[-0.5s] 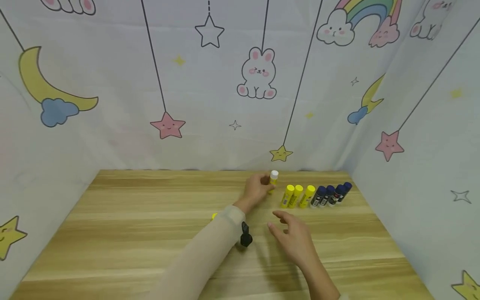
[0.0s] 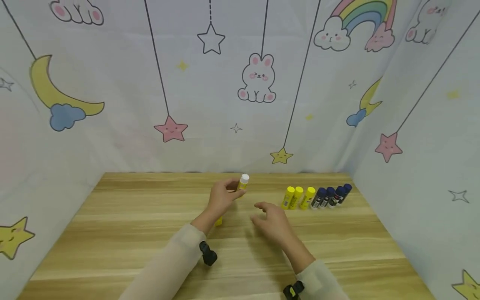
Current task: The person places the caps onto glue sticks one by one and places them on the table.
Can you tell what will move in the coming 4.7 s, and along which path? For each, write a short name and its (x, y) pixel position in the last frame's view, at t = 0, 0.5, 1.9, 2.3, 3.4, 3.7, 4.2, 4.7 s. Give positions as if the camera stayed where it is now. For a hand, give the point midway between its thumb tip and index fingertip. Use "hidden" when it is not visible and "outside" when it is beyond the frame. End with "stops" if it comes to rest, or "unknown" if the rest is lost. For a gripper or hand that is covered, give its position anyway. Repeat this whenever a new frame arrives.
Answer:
yellow glue stick: (242, 184) (211, 197) (203, 205) (209, 209) (216, 213) (220, 214) stops
yellow glue stick cap: (219, 222) (219, 222) (228, 213) (236, 210) (238, 213) (236, 214) (234, 215) (233, 217)
left hand: (241, 186) (210, 198) (203, 205) (205, 210) (212, 213) (214, 214) stops
right hand: (249, 209) (218, 216) (222, 211) (231, 209) (234, 212) (231, 212) stops

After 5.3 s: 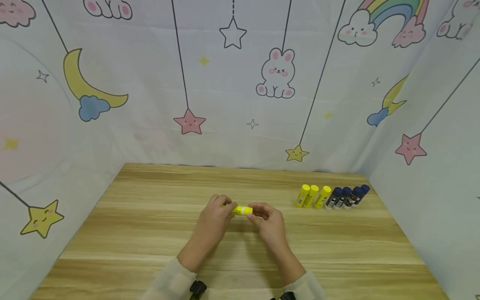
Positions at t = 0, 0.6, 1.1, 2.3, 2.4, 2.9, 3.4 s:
yellow glue stick: (237, 210) (238, 211) (240, 211) (245, 211) (247, 208) (276, 194) (291, 193)
yellow glue stick cap: (248, 211) (248, 210) (249, 211) (257, 208) (260, 205) (285, 187) hidden
left hand: (232, 210) (233, 210) (234, 210) (235, 212) (235, 211) (231, 210) (227, 201)
right hand: (243, 209) (244, 209) (244, 209) (252, 205) (255, 203) (276, 186) (287, 183)

